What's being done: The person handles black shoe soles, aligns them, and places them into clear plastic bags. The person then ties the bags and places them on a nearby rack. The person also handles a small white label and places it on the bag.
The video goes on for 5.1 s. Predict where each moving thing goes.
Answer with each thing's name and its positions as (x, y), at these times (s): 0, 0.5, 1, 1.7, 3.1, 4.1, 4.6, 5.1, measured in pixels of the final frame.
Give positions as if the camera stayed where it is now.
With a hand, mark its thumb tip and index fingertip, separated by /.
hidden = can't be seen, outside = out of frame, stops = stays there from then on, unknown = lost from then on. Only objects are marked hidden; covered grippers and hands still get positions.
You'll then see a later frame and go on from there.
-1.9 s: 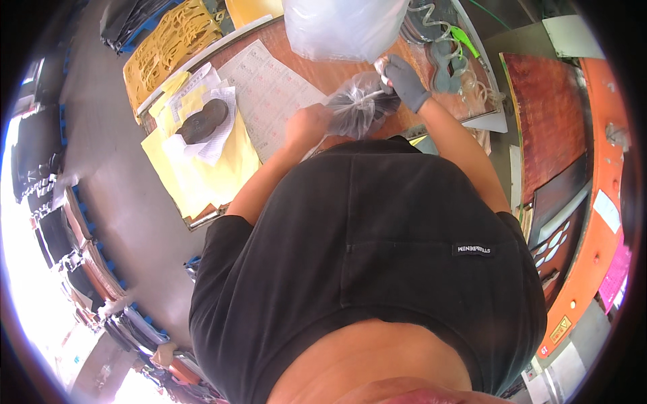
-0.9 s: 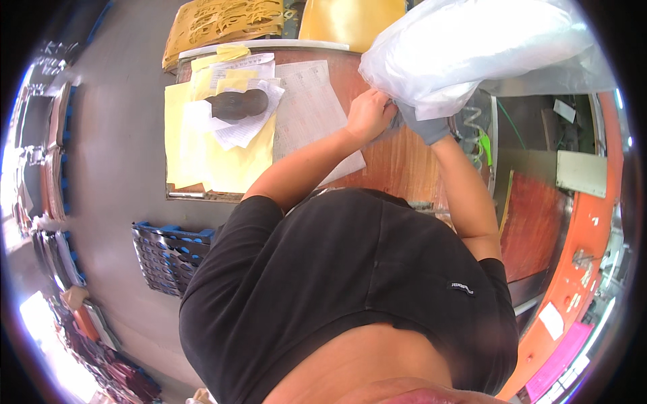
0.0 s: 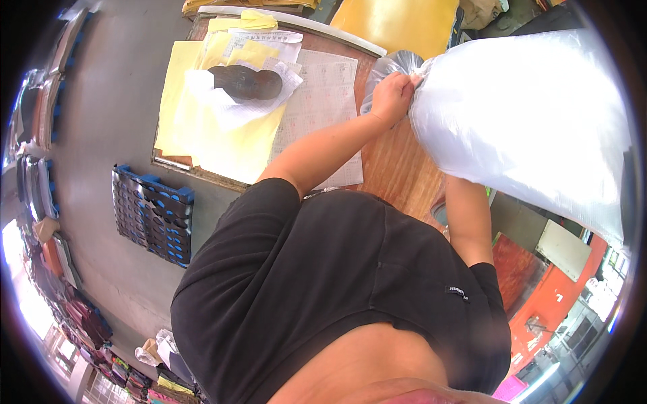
clear plastic bag of black soles: (392, 81) (399, 83) (398, 87) hidden hidden (389, 99) stops
sole-shaped metal cutting die: hidden hidden hidden hidden (413, 382) outside outside outside
left hand: (413, 86)/(412, 86) (414, 89)/(407, 88) (398, 97)/(398, 92) (400, 234)/(405, 231) (398, 364)/(407, 367) outside outside outside
right hand: (429, 81)/(430, 69) (477, 110)/(478, 103) (446, 76)/(449, 74) (402, 239)/(406, 240) (409, 378)/(408, 385) outside outside outside

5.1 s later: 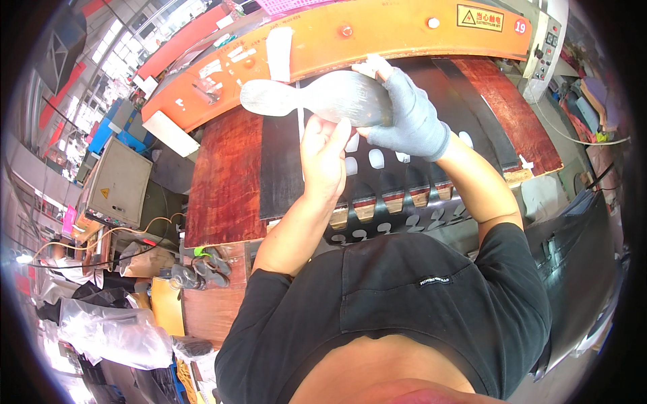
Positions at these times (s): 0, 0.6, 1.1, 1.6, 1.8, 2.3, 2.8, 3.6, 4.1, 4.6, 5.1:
sole-shaped metal cutting die: (318, 98) (306, 108) (359, 108) (385, 106) (349, 126) hidden hidden hidden hidden hidden hidden
left hand: (344, 123)/(338, 105) (330, 125)/(327, 109) (369, 154)/(356, 146) (293, 313)/(290, 312) (283, 334)/(279, 331) (244, 371)/(241, 370) (253, 371)/(245, 369) (249, 371)/(242, 370) (223, 360)/(217, 360) (231, 364)/(223, 365) (225, 363)/(219, 363)
right hand: (366, 124)/(367, 58) (356, 127)/(341, 61) (369, 128)/(372, 100) (382, 109)/(393, 89) (335, 129)/(341, 110) (228, 343)/(218, 342) (243, 355)/(232, 357) (230, 361)/(219, 361) (231, 360)/(220, 355) (225, 357)/(226, 351) (225, 358)/(224, 358)

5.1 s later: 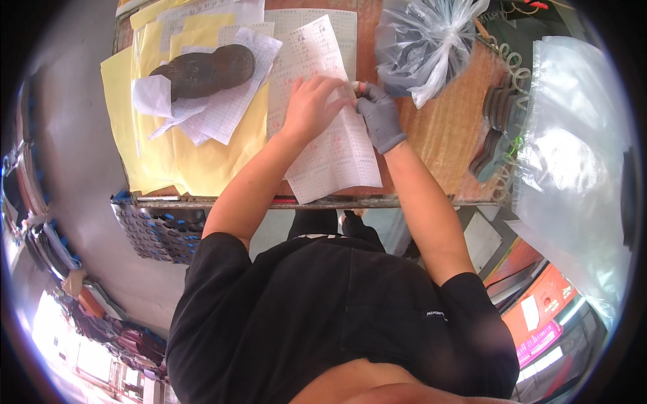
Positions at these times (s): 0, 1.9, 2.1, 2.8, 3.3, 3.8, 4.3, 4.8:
white sheet of printed labels: (326, 116) (323, 118) (322, 116) (322, 117) (318, 116) (319, 119) (317, 115) (339, 164)
small white label: hidden hidden hidden (344, 94) (343, 93) (333, 90) (241, 69) (380, 2)
left hand: (340, 102)/(340, 85) (338, 95)/(335, 93) (339, 101)/(336, 95) (340, 93)/(341, 92) (342, 95)/(340, 92) (334, 91)/(331, 85) (233, 85)/(237, 81) (375, 31)/(365, 27)
right hand: (351, 100)/(348, 89) (351, 98)/(347, 90) (351, 100)/(345, 92) (351, 98)/(347, 90) (348, 97)/(346, 90) (355, 99)/(351, 89) (358, 95)/(363, 76) (439, 95)/(462, 82)

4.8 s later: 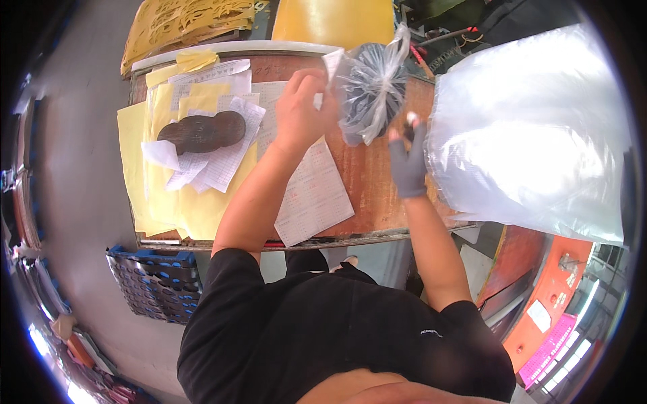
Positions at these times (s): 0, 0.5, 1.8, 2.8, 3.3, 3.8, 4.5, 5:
small white label: (330, 71) (327, 110) (386, 119) (378, 120) (377, 119) (369, 124) stops
left hand: (329, 93)/(321, 91) (327, 135)/(322, 135) (375, 152)/(373, 149) (376, 159)/(375, 147) (367, 152)/(378, 132) (358, 137)/(343, 122) (356, 148)/(355, 128) (344, 152)/(341, 129)
right hand: (389, 134)/(406, 119) (392, 107)/(403, 88) (417, 94)/(419, 77) (416, 99)/(420, 86) (409, 106)/(417, 93) (379, 153)/(407, 122) (365, 142)/(375, 142) (367, 168)/(368, 162)

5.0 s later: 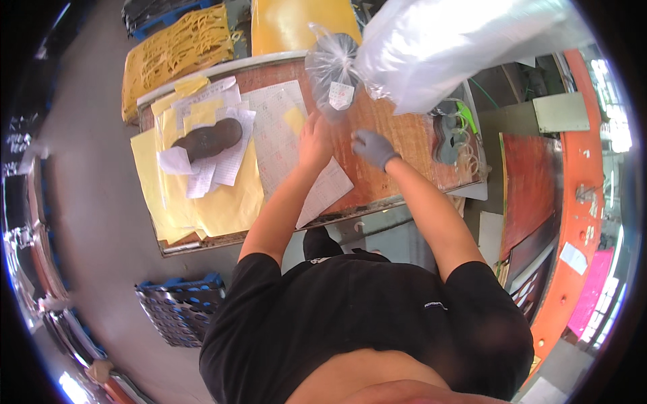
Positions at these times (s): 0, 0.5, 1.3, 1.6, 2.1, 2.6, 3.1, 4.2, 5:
sole-shaped metal cutting die: hidden hidden (522, 322) (522, 322) (521, 317) (521, 309) (522, 301) stops
black sheet with sole cutouts: (528, 283) (528, 283) (528, 283) (528, 283) (528, 283) (528, 283) (528, 283) (528, 283) (513, 335)
red wooden sliding press board: (528, 207) (528, 207) (528, 207) (528, 207) (528, 207) (528, 207) (528, 207) (528, 207) (507, 304)
left hand: (329, 132)/(321, 114) (322, 109)/(322, 85) (439, 264)/(448, 258) (483, 277)/(489, 277) (506, 309)/(512, 309) (506, 306)/(510, 305) (507, 307)/(511, 306) (514, 301)/(520, 299) (507, 277)/(508, 271)
right hand: (353, 142)/(354, 138) (407, 238)/(408, 233) (468, 297)/(467, 288) (488, 315)/(487, 309) (512, 324)/(516, 326) (516, 308)/(523, 307) (521, 300)/(526, 300) (506, 332)/(509, 333) (490, 348)/(492, 349)

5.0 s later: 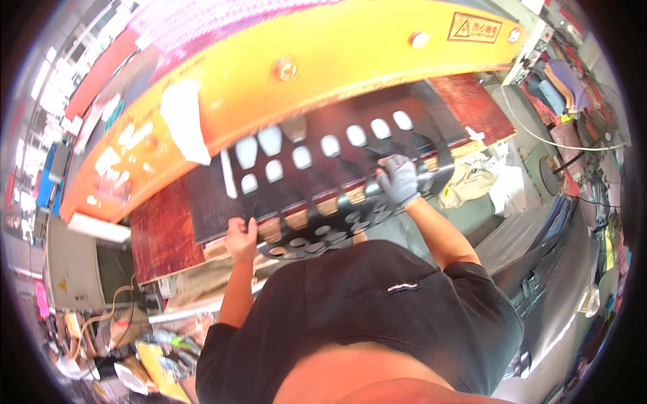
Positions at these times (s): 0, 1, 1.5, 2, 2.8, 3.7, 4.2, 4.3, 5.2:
sole-shaped metal cutting die: (294, 127) (294, 127) (294, 127) (294, 127) (349, 162) (350, 158) (344, 159) stops
black sheet with sole cutouts: (329, 160) (341, 179) (346, 183) (345, 224) (322, 217) stops
red wooden sliding press board: (308, 167) (340, 170) (341, 177) (321, 222) (311, 225) stops
left hand: (252, 221)/(242, 225) (232, 210)/(227, 220) (246, 238)/(242, 249) (267, 300)/(260, 307) (304, 270)/(296, 253) (317, 204)/(299, 191) (313, 191)/(307, 172) (314, 193)/(306, 174) (310, 171)/(302, 156)
right hand: (384, 170)/(386, 165) (424, 123)/(428, 129) (445, 145)/(447, 151) (350, 199)/(359, 163) (342, 192)/(343, 165) (344, 176)/(346, 157) (338, 177)/(340, 157) (339, 176)/(340, 158) (331, 177)/(335, 153)

